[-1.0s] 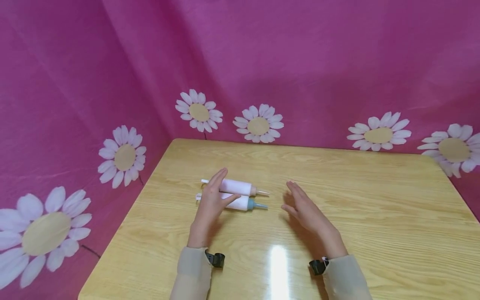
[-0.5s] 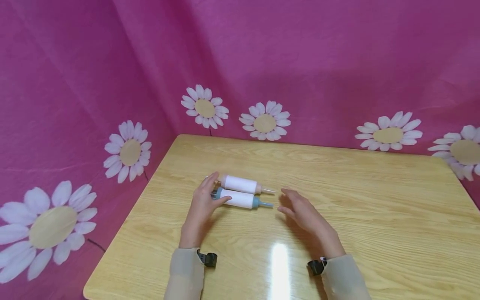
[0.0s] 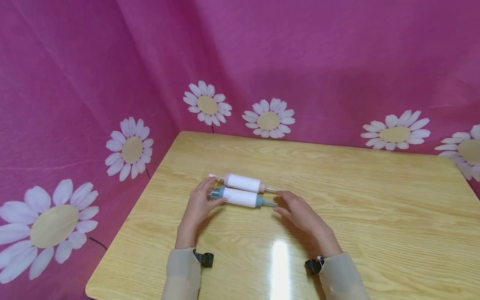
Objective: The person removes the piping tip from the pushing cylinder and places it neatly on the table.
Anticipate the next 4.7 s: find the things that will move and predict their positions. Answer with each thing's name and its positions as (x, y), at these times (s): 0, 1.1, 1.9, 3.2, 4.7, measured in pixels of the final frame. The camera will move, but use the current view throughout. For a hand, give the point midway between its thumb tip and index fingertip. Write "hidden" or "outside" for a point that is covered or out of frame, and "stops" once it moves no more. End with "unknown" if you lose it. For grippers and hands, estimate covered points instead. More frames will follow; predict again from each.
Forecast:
white pushing cylinder with blue end: (237, 197) (236, 198) (238, 201) (253, 203) (295, 203)
blue piping tip: (269, 203) (268, 206) (270, 207) (289, 208) (338, 210)
blue screw collar: (259, 201) (260, 203) (262, 205) (280, 206) (328, 209)
left hand: (225, 186) (229, 192) (231, 196) (245, 198) (284, 198)
right hand: (276, 198) (271, 205) (273, 206) (291, 206) (340, 209)

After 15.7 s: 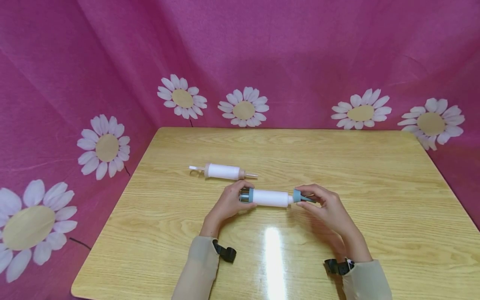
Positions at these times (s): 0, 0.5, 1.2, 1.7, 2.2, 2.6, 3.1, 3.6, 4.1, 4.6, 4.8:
blue piping tip: (308, 199) (308, 199) (307, 199) (304, 198) (301, 199) (300, 199) (299, 201) (296, 200) (289, 197) stops
blue screw collar: (297, 196) (297, 196) (296, 195) (293, 195) (291, 196) (290, 196) (288, 197) (285, 195) stops
left hand: (257, 194) (258, 193) (260, 187) (267, 186) (279, 192) (286, 195) (288, 197) (284, 195) (279, 193) stops

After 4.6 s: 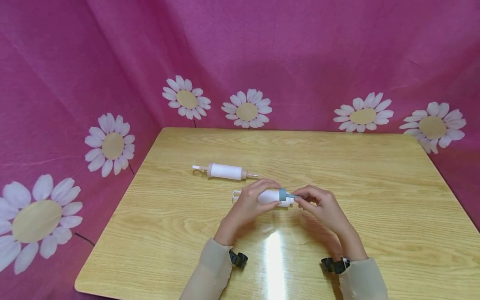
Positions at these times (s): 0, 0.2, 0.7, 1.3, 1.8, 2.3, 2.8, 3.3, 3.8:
blue piping tip: (293, 196) (293, 196) (292, 198) (292, 199) (291, 200) (281, 197) (280, 197) (282, 196) (286, 196)
blue screw collar: (283, 194) (284, 195) (285, 197) (285, 198) (285, 197) (287, 196) (288, 196) (291, 196) (298, 196)

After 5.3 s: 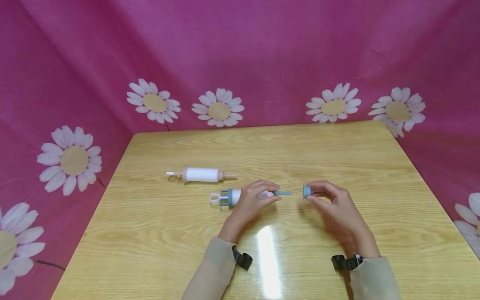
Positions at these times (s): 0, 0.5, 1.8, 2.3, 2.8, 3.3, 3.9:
blue piping tip: (283, 193) (287, 193) (291, 195) stops
left hand: (281, 192) (285, 192) (290, 193) (290, 196) stops

